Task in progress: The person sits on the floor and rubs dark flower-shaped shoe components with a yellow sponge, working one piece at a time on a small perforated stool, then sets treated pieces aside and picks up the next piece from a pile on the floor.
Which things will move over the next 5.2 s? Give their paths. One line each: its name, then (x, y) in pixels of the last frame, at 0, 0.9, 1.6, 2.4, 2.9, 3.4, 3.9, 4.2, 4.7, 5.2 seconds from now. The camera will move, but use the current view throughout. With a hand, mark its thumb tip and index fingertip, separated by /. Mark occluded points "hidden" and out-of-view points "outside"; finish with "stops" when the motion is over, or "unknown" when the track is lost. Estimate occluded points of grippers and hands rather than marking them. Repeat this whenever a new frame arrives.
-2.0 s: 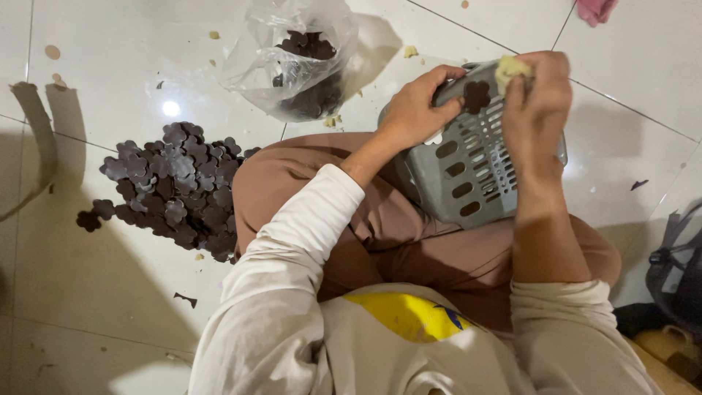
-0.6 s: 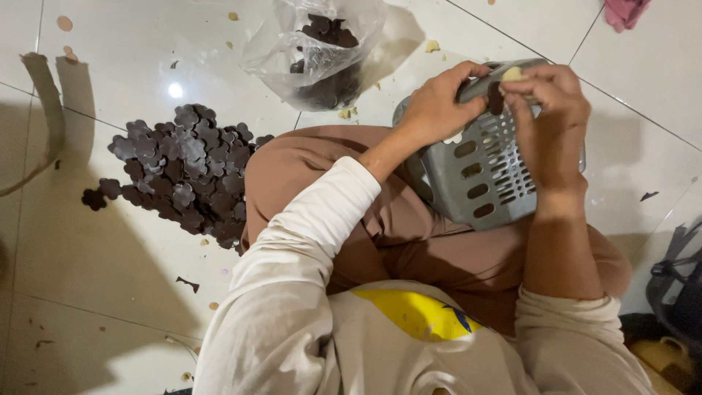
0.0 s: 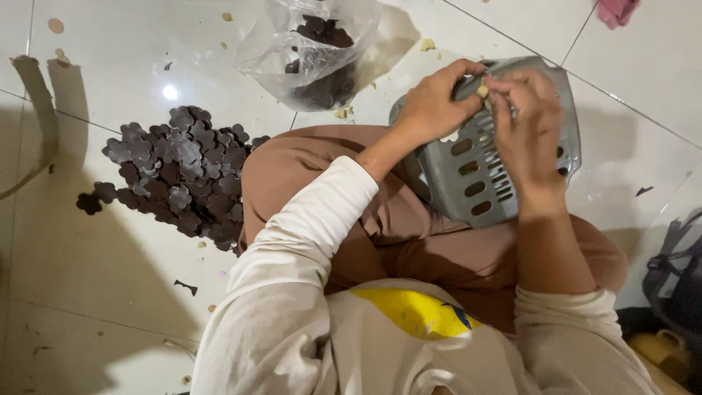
yellow sponge: (483, 91) (505, 82) (484, 110) (489, 115) (494, 122) (515, 113) (494, 94) (510, 111) (491, 133) (499, 130)
dark flower-shaped piece: (489, 101) (492, 96) (480, 102) (467, 109) (482, 120) (497, 112) (479, 107) (491, 106) (490, 104) (490, 98)
left hand: (481, 99)/(480, 68) (476, 101)/(477, 72) (474, 100)/(481, 71) (451, 114)/(456, 80) (459, 131)/(480, 116) (485, 123)/(488, 115) (483, 89)/(477, 92) (488, 86)/(481, 89) (490, 86)/(477, 90) (487, 76)/(480, 83)
right hand: (502, 91)/(499, 82) (516, 89)/(514, 81) (497, 109)/(496, 102) (498, 120)/(493, 119) (508, 123)/(505, 119) (518, 110)/(523, 104) (505, 96)/(504, 90) (514, 108)/(514, 103) (503, 128)/(501, 123) (511, 118)/(510, 117)

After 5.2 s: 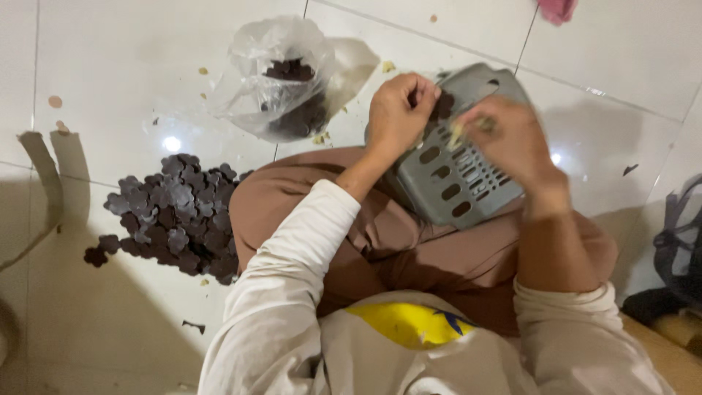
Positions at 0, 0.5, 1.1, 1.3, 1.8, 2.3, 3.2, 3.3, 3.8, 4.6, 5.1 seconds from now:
yellow sponge: (457, 132) (449, 128) (457, 94) (445, 95) (488, 94) (451, 76) (462, 86) (444, 86) (443, 100) (444, 122) (512, 108)
dark flower-shaped piece: (443, 105) (439, 99) (441, 91) (432, 99) (442, 95) (445, 92) (446, 91) (440, 95) (444, 90) (447, 97) (241, 175)
left hand: (436, 87)/(431, 93) (433, 83)/(425, 90) (429, 104)/(427, 87) (435, 114)/(443, 82) (434, 97)/(445, 81) (440, 84)/(432, 87) (438, 87)/(426, 90) (437, 87)/(428, 90) (436, 86)/(431, 92) (437, 86)/(432, 91) (230, 171)/(225, 168)
right hand: (466, 120)/(465, 119) (457, 117)/(455, 113) (459, 97)/(459, 85) (449, 100)/(453, 93) (494, 96)/(498, 92) (462, 80)/(467, 72) (467, 87)/(472, 92) (456, 92)/(459, 91) (449, 100)/(456, 101) (451, 121)/(455, 115) (516, 109)/(523, 101)

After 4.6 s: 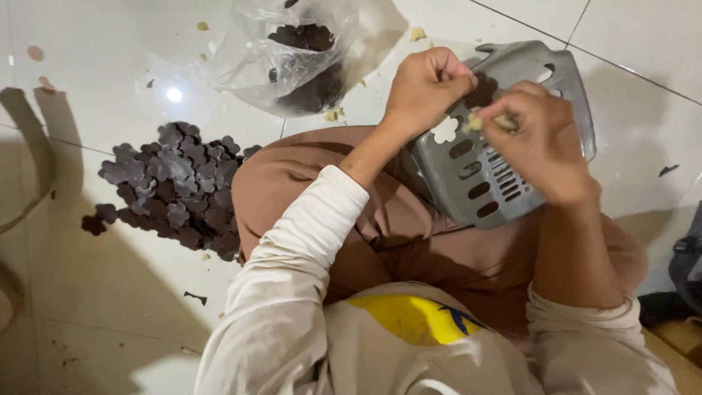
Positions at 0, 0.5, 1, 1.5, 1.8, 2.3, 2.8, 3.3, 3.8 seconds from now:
yellow sponge: (476, 122) (558, 112) (556, 108) (553, 111) (565, 110) (573, 112) (559, 97) (553, 99) (546, 107)
dark flower-shaped piece: (482, 90) (243, 168) hidden hidden hidden hidden hidden hidden hidden
dark flower-shaped piece: hidden hidden hidden hidden hidden (472, 104) (494, 98) stops
white-backed flower-shaped piece: (444, 129) (444, 129) (444, 129) (444, 129) (444, 129) (444, 129) (453, 127) (351, 123) (223, 197)
left hand: (472, 77)/(465, 82) (232, 165)/(226, 161) unknown
right hand: (484, 121)/(490, 114) (563, 114)/(573, 105) (560, 118)/(569, 104) (558, 114)/(571, 108) (574, 119)/(578, 110) (578, 116)/(586, 108) (565, 102)/(571, 96) (561, 102)/(567, 97) (546, 115)/(553, 91)

